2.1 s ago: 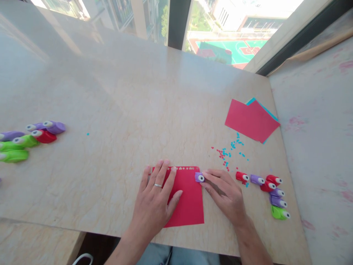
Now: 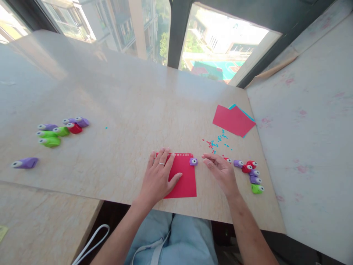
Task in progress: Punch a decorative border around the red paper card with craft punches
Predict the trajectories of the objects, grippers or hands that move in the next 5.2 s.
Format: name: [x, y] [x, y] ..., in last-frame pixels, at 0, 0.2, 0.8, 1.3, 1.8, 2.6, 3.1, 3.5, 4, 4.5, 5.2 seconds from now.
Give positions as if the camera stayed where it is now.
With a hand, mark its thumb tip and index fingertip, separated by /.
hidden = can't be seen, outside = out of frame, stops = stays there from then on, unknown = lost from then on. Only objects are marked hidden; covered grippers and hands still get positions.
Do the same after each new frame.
purple craft punch: [193, 162] [193, 162] [193, 163] [193, 163] [193, 162] [194, 163] [199, 162] [214, 163] [220, 164] stops
left hand: [179, 172]/[174, 155] [179, 173]/[174, 155] [180, 173]/[175, 155] [181, 172]/[175, 156] [180, 172]/[175, 155] [179, 172]/[175, 156] [178, 173]/[174, 157] [177, 173]/[174, 157] [176, 172]/[174, 158] [130, 155]/[135, 150] [62, 148]/[34, 143]
right hand: [206, 160]/[204, 156] [203, 160]/[202, 159] [195, 160]/[201, 164] [193, 160]/[203, 165] [192, 160]/[202, 165] [194, 161]/[197, 157] [197, 167]/[195, 160] [213, 166]/[211, 160] [211, 176]/[209, 165] [210, 184]/[206, 179] [209, 187]/[207, 180]

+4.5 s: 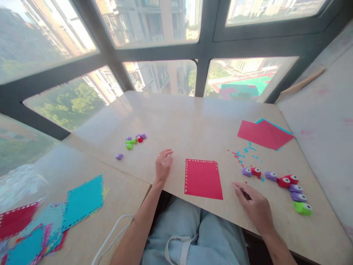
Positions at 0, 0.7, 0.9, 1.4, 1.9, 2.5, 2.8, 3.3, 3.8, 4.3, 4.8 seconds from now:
green craft punch: [130, 146] [129, 147] [132, 146] [136, 147] [156, 151] [212, 173] [221, 179] [231, 173] [223, 169] stops
left hand: [170, 155]/[173, 153] [134, 149]/[125, 145] [135, 149]/[126, 145] [138, 150]/[133, 145] [156, 155]/[152, 148] [209, 177]/[211, 168] [218, 182]/[222, 171] [207, 165]/[213, 160] [212, 163]/[213, 161] stops
right hand: [236, 187]/[233, 185] [235, 189]/[234, 186] [235, 189]/[234, 186] [235, 189]/[235, 186] [235, 189]/[234, 185] [227, 189]/[225, 180] [226, 185]/[222, 176] [230, 176]/[229, 170] [226, 172]/[219, 167] stops

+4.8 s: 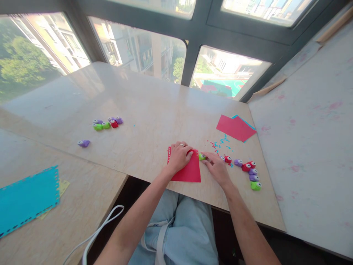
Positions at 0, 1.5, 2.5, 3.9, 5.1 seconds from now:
right hand: [204, 159]/[200, 153] [202, 158]/[197, 152] [201, 160]/[198, 155] [202, 160]/[199, 151] [201, 152]/[209, 161]

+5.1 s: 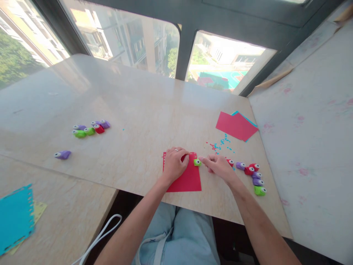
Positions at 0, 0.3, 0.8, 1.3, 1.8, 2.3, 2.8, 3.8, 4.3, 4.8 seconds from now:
green craft punch: [197, 163] [197, 163] [197, 163] [197, 162] [197, 162] [197, 162] [197, 162] [210, 164] [214, 164] [214, 164]
right hand: [200, 157]/[209, 167] [197, 159]/[208, 168] [197, 159]/[206, 168] [197, 159]/[207, 169] [197, 159]/[205, 168] [197, 160]/[205, 169] [197, 159]/[202, 170] [210, 167]/[210, 161] [215, 173]/[211, 168] [215, 174]/[211, 169]

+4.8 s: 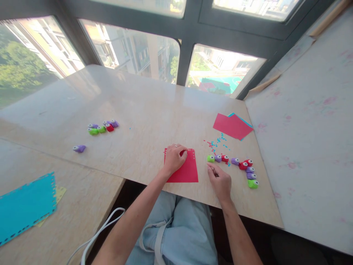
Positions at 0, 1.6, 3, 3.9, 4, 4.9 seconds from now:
purple craft punch: [114, 124] [114, 124] [114, 124] [119, 124] [119, 125] [152, 137]
red craft punch: [109, 127] [109, 127] [117, 132] hidden hidden [116, 132]
left hand: [185, 151]/[188, 152] [108, 136]/[102, 125] [120, 131]/[114, 124] [126, 129]/[125, 127] [126, 129]/[125, 127] [156, 144]/[158, 137]

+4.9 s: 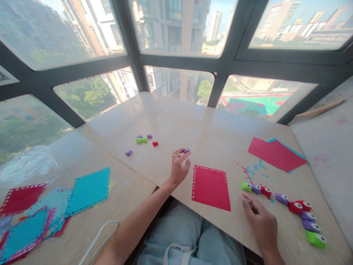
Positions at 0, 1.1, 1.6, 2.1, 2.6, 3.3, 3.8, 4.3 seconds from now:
purple craft punch: [186, 151] [243, 195] [240, 192] [236, 187] [236, 187] [234, 188] [234, 185] [233, 185]
left hand: [189, 158]/[191, 152] [240, 198]/[245, 200] [221, 180]/[223, 171] [223, 176]/[222, 172] [223, 176]/[222, 175] [222, 174]/[224, 172] stops
right hand: [245, 198]/[243, 195] [241, 200]/[239, 194] [239, 197]/[240, 189] [234, 189]/[236, 185] [232, 187]/[234, 178] [236, 193]/[230, 180] [230, 186]/[231, 182] [229, 186]/[231, 181]

